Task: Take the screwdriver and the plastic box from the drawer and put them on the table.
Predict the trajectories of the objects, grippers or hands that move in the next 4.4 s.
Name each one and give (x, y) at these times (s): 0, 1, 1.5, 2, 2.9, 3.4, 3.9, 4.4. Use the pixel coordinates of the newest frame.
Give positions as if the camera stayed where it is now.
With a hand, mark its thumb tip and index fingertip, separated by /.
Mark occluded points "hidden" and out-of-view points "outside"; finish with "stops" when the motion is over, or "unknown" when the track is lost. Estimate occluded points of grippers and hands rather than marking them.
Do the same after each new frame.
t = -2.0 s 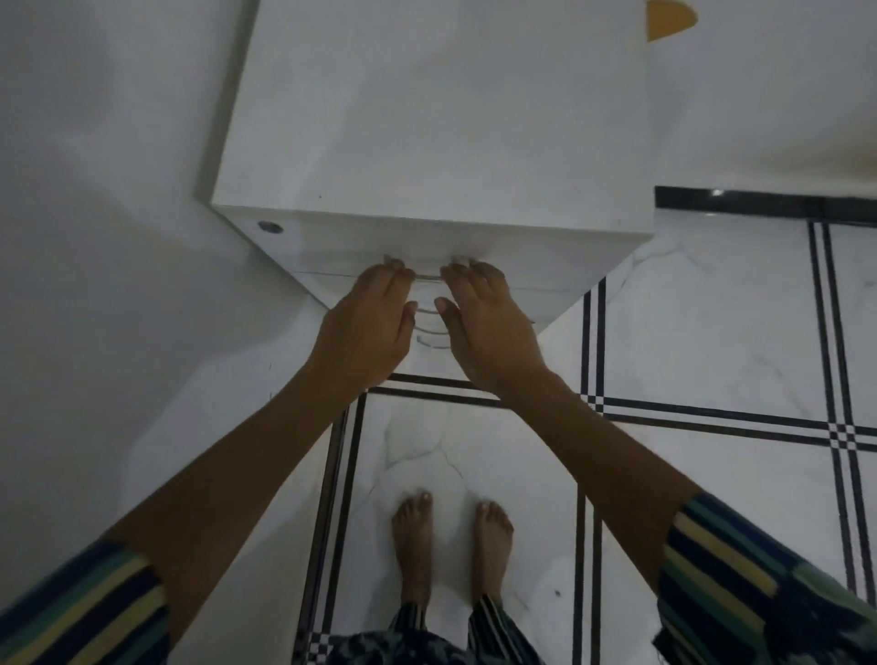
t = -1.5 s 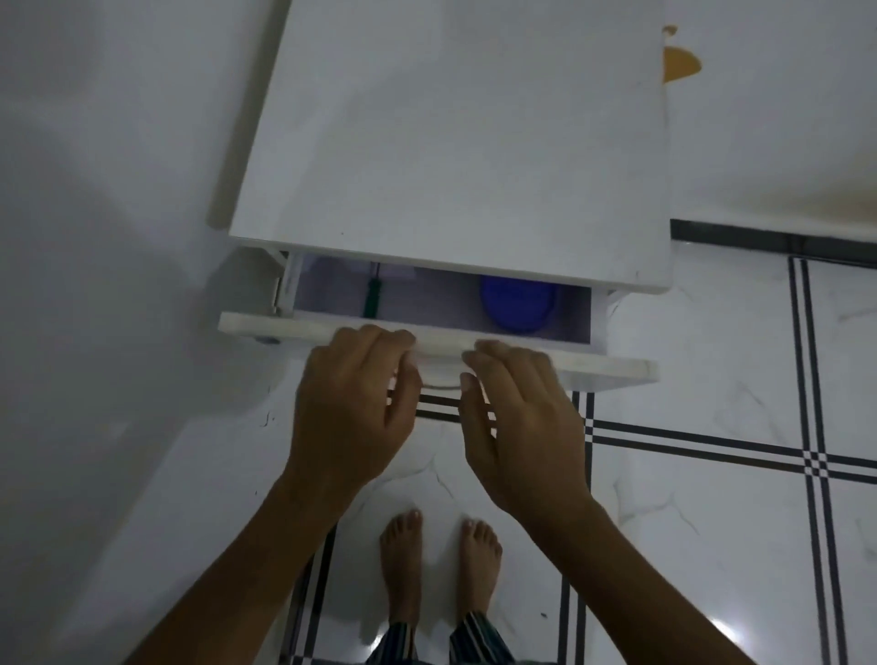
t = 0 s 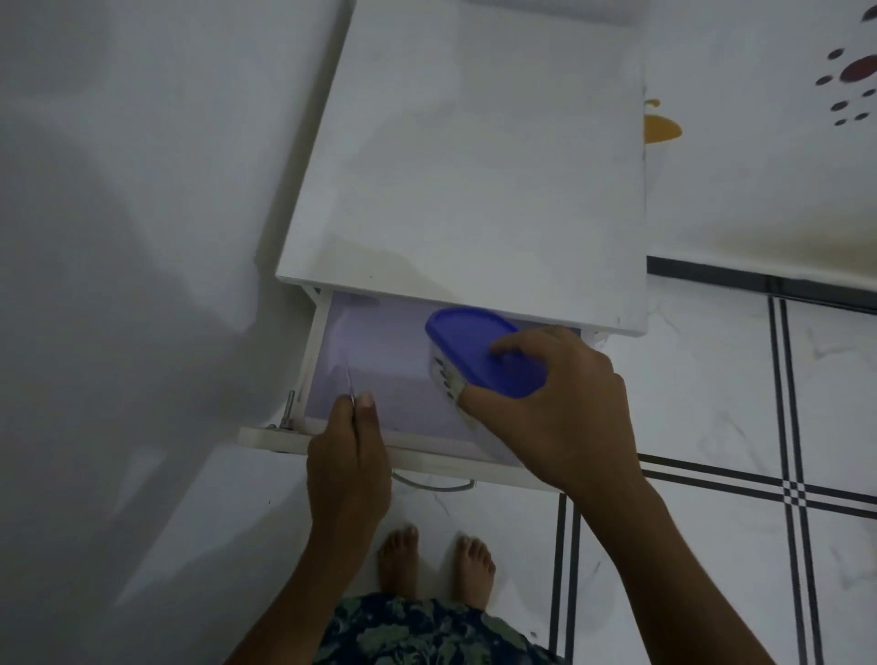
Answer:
white drawer with metal handle: (425, 446) (462, 326) (478, 344) (478, 344) hidden hidden hidden hidden
green-handled screwdriver: (352, 398) (394, 320) (445, 316) outside hidden outside outside outside
plastic box with blue lid: (482, 357) (533, 291) (569, 296) outside hidden hidden outside outside
left hand: (367, 394)/(380, 427) (406, 323)/(431, 344) (462, 309)/(479, 325) outside unknown
right hand: (455, 387)/(485, 339) (484, 352)/(530, 290) (508, 353)/(566, 289) outside unknown

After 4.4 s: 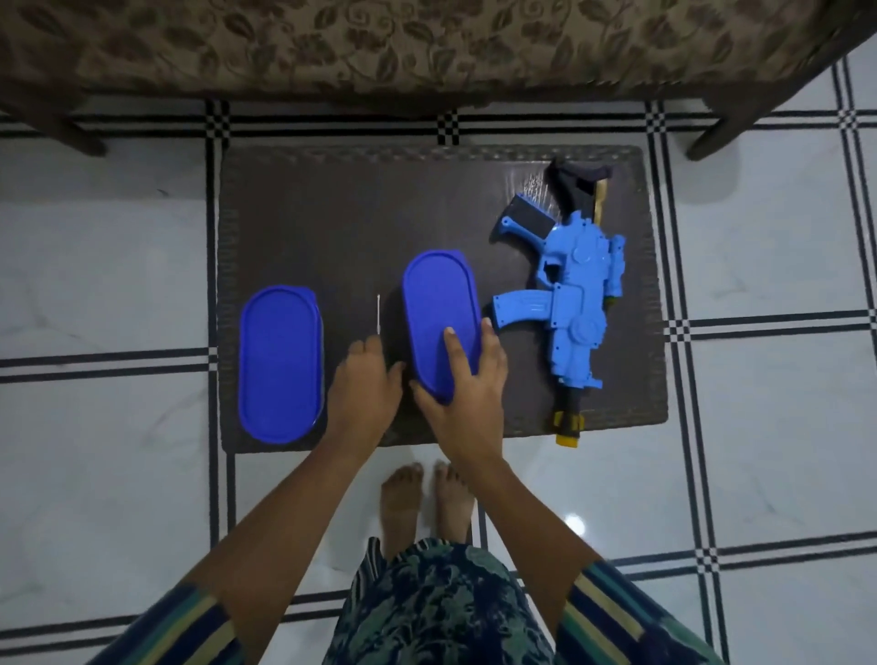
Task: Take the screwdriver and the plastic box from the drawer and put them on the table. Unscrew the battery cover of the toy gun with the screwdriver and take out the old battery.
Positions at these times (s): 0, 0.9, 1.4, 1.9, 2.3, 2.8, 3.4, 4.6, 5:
green-handled screwdriver: (378, 332) (378, 345) (378, 353) stops
plastic box with blue lid: (443, 322) (443, 342) stops

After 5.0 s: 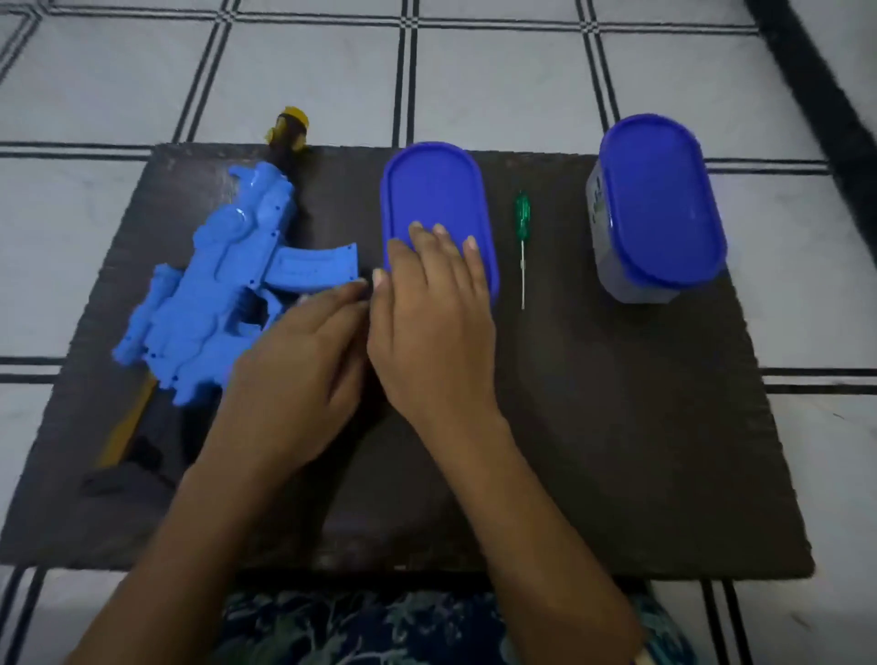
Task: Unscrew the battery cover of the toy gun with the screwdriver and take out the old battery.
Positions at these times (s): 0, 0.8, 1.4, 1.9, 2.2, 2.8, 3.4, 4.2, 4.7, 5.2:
green-handled screwdriver: (522, 243) (522, 243) (522, 243) (483, 341) (485, 335) (451, 245) (349, 292) (328, 310) (321, 311) (310, 328)
left hand: (365, 329)/(376, 298) (323, 413)/(324, 384) (351, 347)/(354, 335) (302, 413)/(299, 375) (322, 458)/(314, 373) (301, 457)/(288, 362) (294, 427)/(287, 358) stops
right hand: (390, 280)/(401, 256) (476, 372)/(481, 386) (492, 340)/(506, 317) (462, 354)/(499, 354) (484, 345)/(492, 352) (415, 288)/(403, 282) (291, 348)/(307, 330) (273, 364)/(277, 341) (242, 358)/(235, 287) (218, 361)/(222, 309)

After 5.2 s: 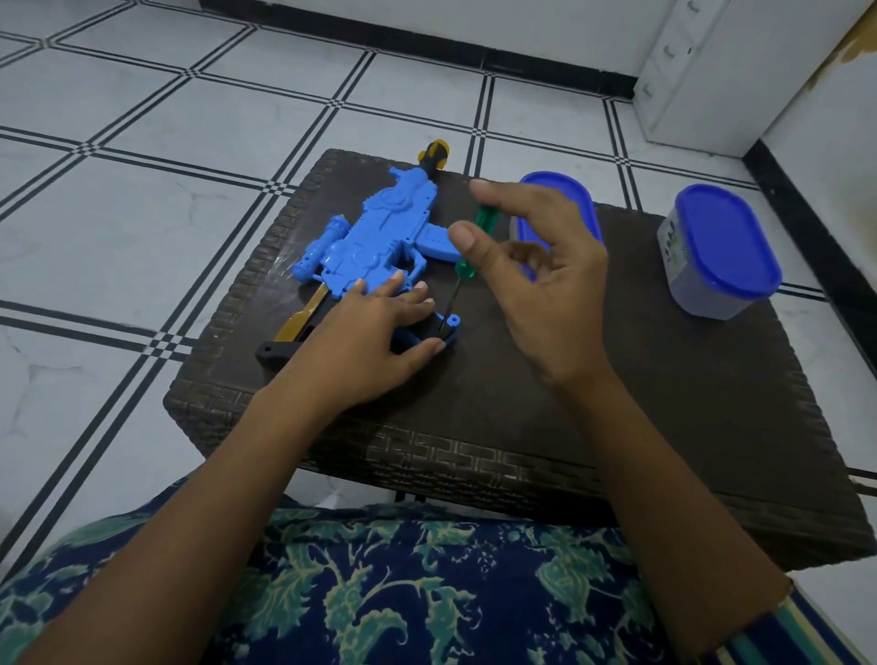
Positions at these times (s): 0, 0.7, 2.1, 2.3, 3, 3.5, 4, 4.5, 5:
right hand: (468, 225)/(480, 191) (466, 233)/(477, 201) (465, 228)/(479, 200) (485, 225)/(498, 183) (495, 222)/(501, 191) (503, 216)/(507, 186) (472, 232)/(496, 201) (470, 228)/(486, 204) (487, 224)/(487, 192)

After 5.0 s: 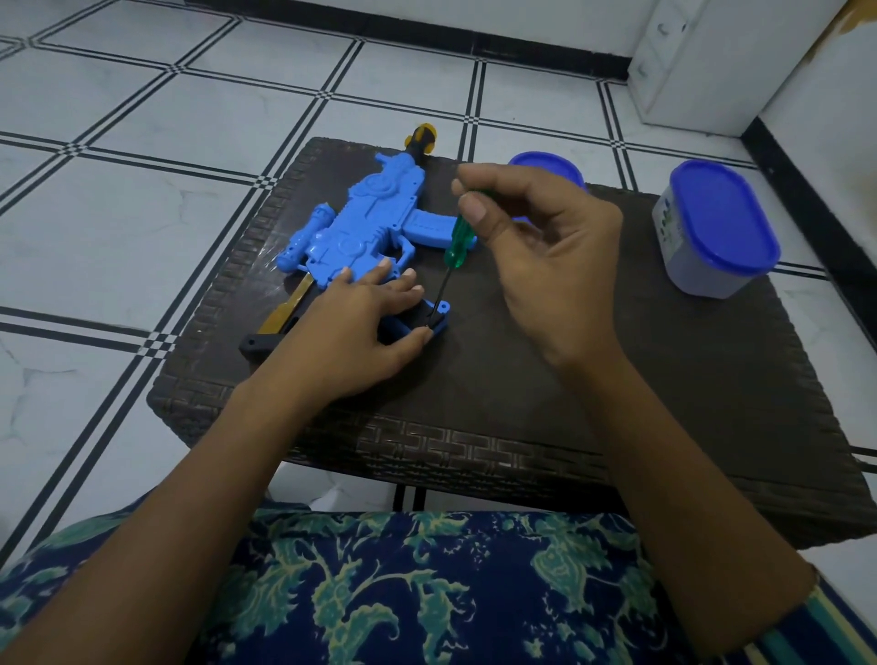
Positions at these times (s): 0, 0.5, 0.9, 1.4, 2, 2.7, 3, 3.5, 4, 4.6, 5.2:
right hand: (471, 203)/(470, 170) (455, 215)/(451, 170) (457, 212)/(465, 170) (475, 205)/(477, 173) (493, 198)/(493, 170) (483, 201)/(481, 175) (483, 201)/(484, 175) (440, 224)/(456, 191) (466, 224)/(467, 184) (468, 213)/(476, 162) (469, 215)/(474, 166)

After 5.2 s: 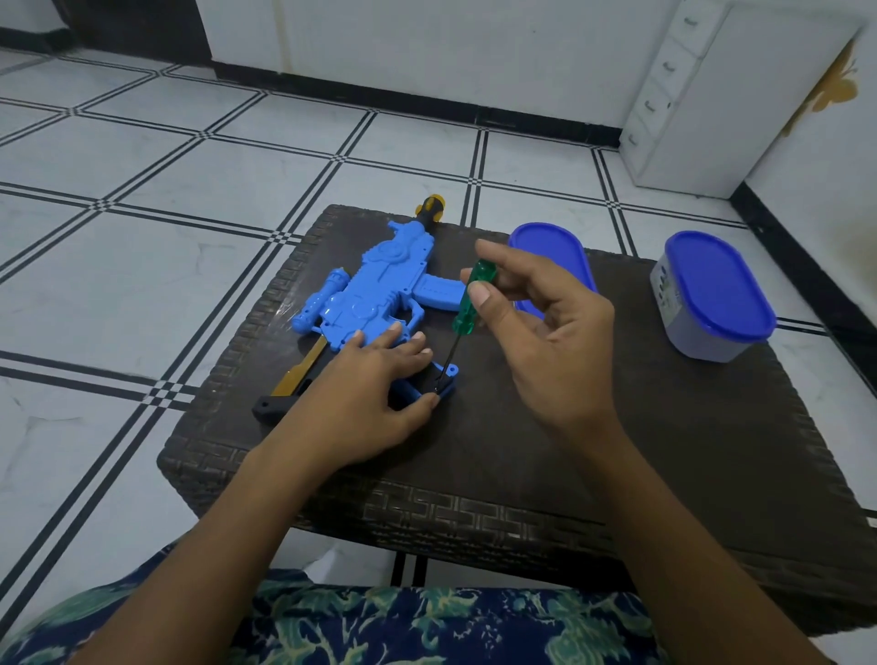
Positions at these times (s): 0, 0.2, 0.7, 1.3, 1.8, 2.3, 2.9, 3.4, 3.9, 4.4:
green-handled screwdriver: (462, 326) (465, 326) (470, 327) (523, 300) (549, 340) (556, 393) (562, 401) (568, 408) (568, 408) (542, 387)
black battery cover: (423, 381) (423, 381) (423, 381) (423, 381) (423, 381) (423, 381) (423, 381) (415, 377) (475, 386) (488, 416)
left hand: (440, 391)/(440, 335) (439, 392)/(439, 336) (440, 392)/(438, 337) (442, 391)/(439, 337) (464, 389)/(454, 350) (459, 387)/(436, 339) (454, 389)/(426, 365) (433, 346)/(425, 358) (423, 379)/(438, 345) (415, 414)/(440, 354)
right hand: (479, 290)/(484, 247) (484, 289)/(483, 245) (479, 286)/(491, 247) (545, 255)/(565, 217) (558, 307)/(574, 286) (575, 410)/(564, 375) (486, 386)/(477, 351) (426, 396)/(424, 358) (467, 415)/(485, 395) (526, 396)/(557, 380)

